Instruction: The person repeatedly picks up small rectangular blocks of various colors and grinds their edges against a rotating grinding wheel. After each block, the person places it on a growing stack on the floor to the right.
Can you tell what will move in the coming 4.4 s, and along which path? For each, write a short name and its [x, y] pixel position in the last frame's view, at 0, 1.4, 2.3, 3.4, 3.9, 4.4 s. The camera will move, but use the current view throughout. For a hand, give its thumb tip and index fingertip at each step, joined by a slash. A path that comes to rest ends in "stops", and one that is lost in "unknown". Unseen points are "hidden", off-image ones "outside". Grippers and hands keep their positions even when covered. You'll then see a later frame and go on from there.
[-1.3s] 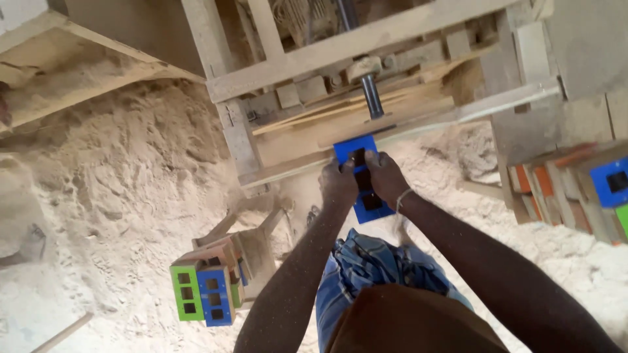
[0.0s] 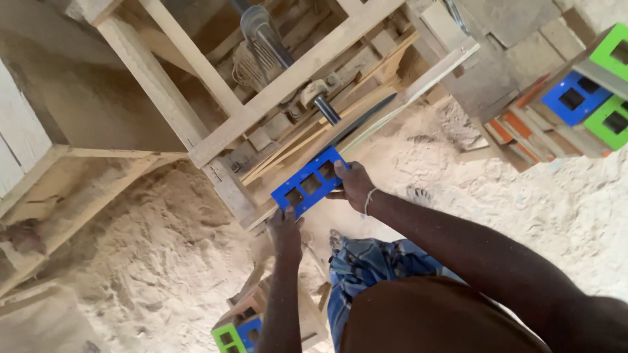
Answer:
blue block with three square holes: [311, 182] [350, 191] [366, 152] [345, 159] [400, 98] [414, 154]
left hand: [292, 209]/[297, 206] [327, 185]/[320, 176] [349, 141]/[347, 145] [322, 177]/[323, 174] [376, 117]/[373, 118] [384, 187]/[360, 162]
right hand: [339, 161]/[335, 169] [343, 173]/[345, 165] [358, 128]/[360, 139] [371, 135]/[364, 144] [429, 76]/[418, 87] [468, 130]/[439, 109]

